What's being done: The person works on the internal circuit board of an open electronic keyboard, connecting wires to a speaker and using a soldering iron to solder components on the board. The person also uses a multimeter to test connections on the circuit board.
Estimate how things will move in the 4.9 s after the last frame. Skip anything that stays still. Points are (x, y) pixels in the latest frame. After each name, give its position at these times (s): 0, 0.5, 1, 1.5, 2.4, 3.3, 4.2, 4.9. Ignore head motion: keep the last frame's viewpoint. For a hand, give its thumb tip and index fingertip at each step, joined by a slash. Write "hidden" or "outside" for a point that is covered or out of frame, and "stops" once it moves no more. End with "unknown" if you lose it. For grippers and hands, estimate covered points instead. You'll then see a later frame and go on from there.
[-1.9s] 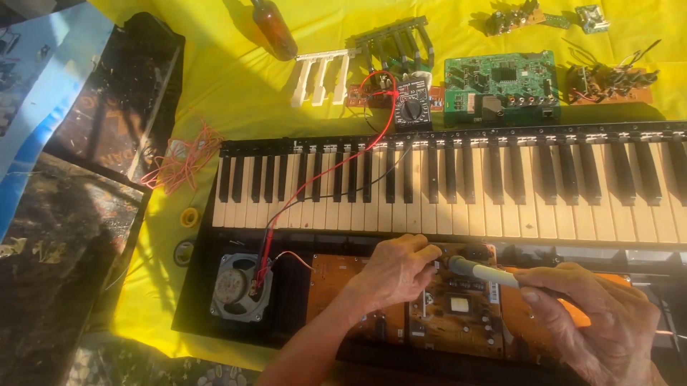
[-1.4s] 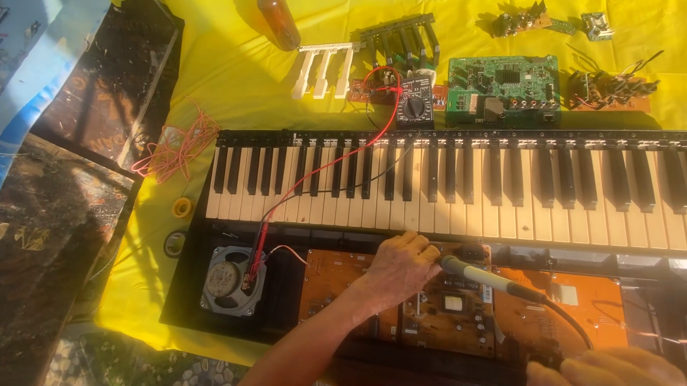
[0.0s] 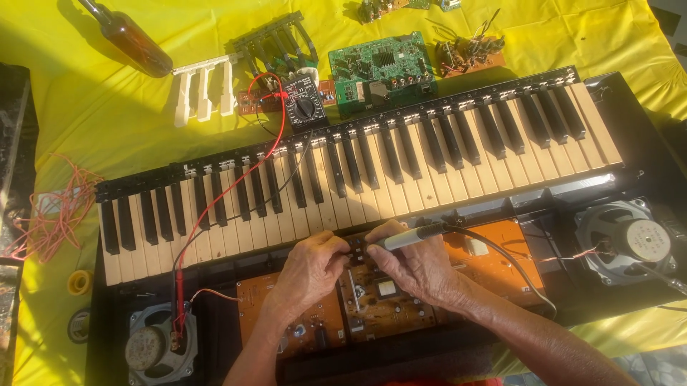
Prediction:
grey corded soldering iron: (401, 239) (405, 261) (376, 268) (373, 258) (402, 252) (384, 237) (364, 270) (364, 274)
left hand: (341, 257)/(350, 252) (341, 254)/(347, 255) (332, 255)/(343, 257) (325, 259)/(336, 265) (324, 242)/(332, 238) (261, 223)/(273, 215) (320, 226)/(327, 225) (322, 227)/(328, 227)
right hand: (370, 248)/(371, 244) (356, 259)/(370, 263) (335, 267)/(344, 268) (329, 264)/(341, 267) (342, 248)/(349, 251) (345, 269)/(339, 254) (330, 295)/(327, 285) (328, 298)/(326, 289)

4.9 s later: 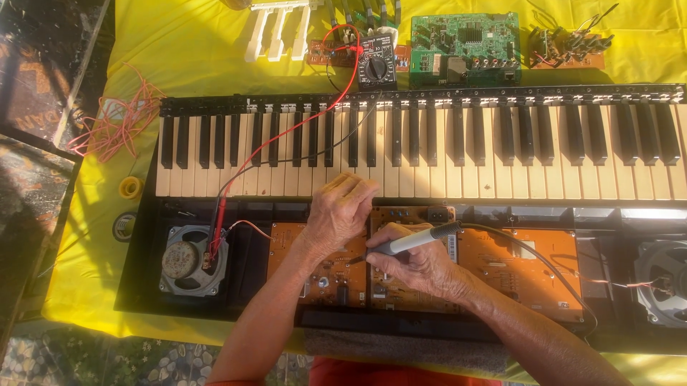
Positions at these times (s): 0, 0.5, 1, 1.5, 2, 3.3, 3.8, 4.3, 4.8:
grey corded soldering iron: (408, 242) (415, 240) (420, 231) (415, 244) (414, 241) (399, 255) (468, 222) (443, 225) (430, 236)
left hand: (373, 189)/(378, 190) (373, 192)/(380, 193) (370, 191)/(380, 194) (370, 192)/(379, 194) (368, 191)/(379, 191) (368, 188)/(376, 190) (371, 190)/(378, 194) (381, 198)/(388, 202) (381, 199)/(387, 202)
right hand: (368, 256)/(367, 248) (370, 249)/(370, 242) (373, 241)/(373, 234) (372, 249)/(371, 241) (369, 251)/(369, 243) (361, 269)/(359, 262) (415, 225)/(417, 224) (408, 225)/(414, 229) (400, 229)/(411, 236)

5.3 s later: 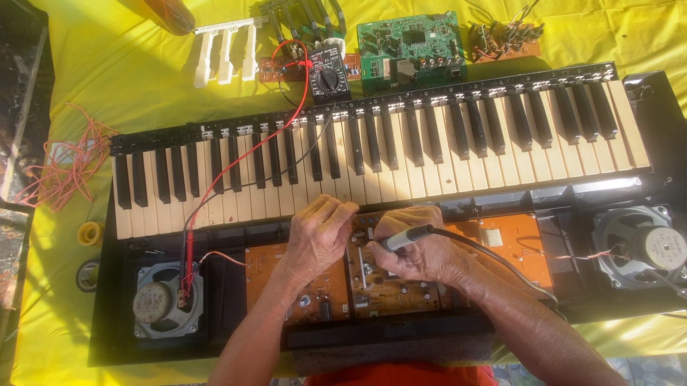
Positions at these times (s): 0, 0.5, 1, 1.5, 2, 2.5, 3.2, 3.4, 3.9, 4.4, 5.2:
grey corded soldering iron: (396, 241) (399, 241) (402, 239) (395, 240) (397, 237) (404, 229) (396, 229) (396, 234) (398, 229) (399, 228) (382, 252)
right hand: (370, 240)/(383, 247) (371, 237)/(383, 245) (368, 238)/(383, 246) (366, 244)/(380, 249) (371, 247)/(379, 250) (373, 239)/(384, 246) (372, 239)/(383, 243) (373, 239)/(385, 244) (374, 237)/(387, 240) (375, 237)/(388, 242) (357, 266)/(370, 268)

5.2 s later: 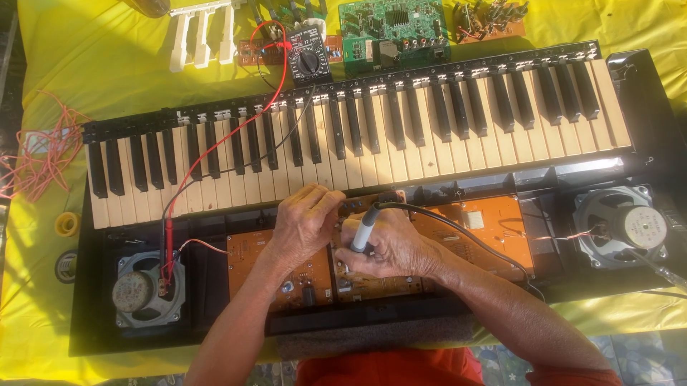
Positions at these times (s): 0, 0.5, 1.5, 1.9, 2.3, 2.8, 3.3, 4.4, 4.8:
grey corded soldering iron: (362, 235) (361, 257) (350, 283) (359, 292) (380, 274) (373, 275) (378, 259) (401, 233) (391, 222)
right hand: (337, 250)/(350, 251) (332, 265)/(353, 267) (328, 284)/(343, 281) (327, 298)/(348, 285) (344, 273)/(367, 274) (344, 269)/(366, 274) (350, 264)/(372, 266) (374, 238)/(397, 245) (379, 238)/(392, 236)

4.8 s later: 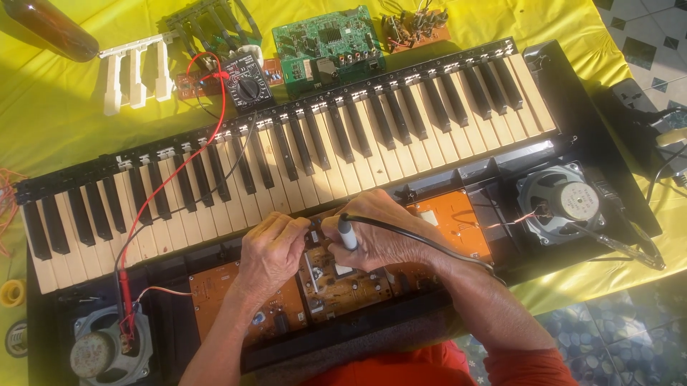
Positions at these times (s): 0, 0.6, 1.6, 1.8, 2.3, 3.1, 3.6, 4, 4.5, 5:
grey corded soldering iron: (348, 235) (352, 231) (368, 208) (370, 208) (374, 211) (379, 215) (389, 218) (383, 225) (364, 236) (373, 234)
left hand: (302, 226)/(307, 227) (302, 228)/(308, 230) (309, 229)/(314, 230) (308, 229)/(315, 230) (306, 228)/(313, 229) (314, 226)/(316, 225) (310, 225)/(314, 225) (295, 234)/(309, 230) (313, 241)/(309, 231) (311, 237)/(310, 232)
right hand: (338, 252)/(351, 249) (342, 246)/(359, 243) (352, 209)/(367, 220) (352, 208)/(363, 220) (343, 212)/(361, 220) (333, 218)/(361, 225) (333, 220)/(361, 226) (327, 219)/(350, 231) (308, 233)/(331, 235) (318, 228)/(344, 234)

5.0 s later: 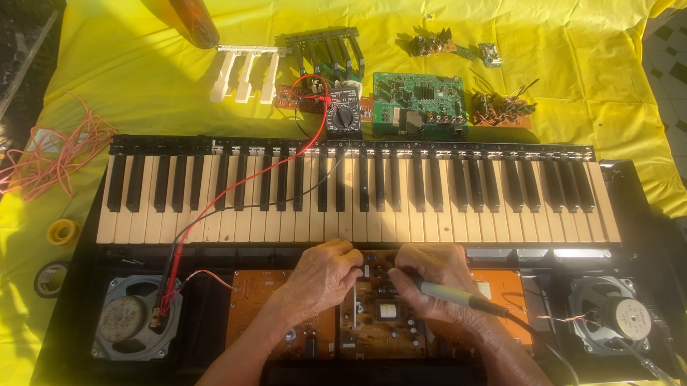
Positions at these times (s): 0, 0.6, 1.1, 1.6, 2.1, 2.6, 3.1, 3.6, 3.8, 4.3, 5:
grey corded soldering iron: (443, 293) (444, 293) (434, 298) (435, 301) (427, 309) (441, 302) (433, 304) (425, 311) (433, 306) (444, 304) (424, 303)
right hand: (392, 269)/(410, 282) (390, 270)/(408, 283) (387, 276)/(405, 287) (387, 277)/(406, 287) (386, 280)/(401, 293) (392, 278)/(412, 289) (389, 280)/(408, 292) (387, 283)/(400, 297) (388, 280)/(407, 294) (388, 285)/(407, 296) (380, 285)/(397, 293)

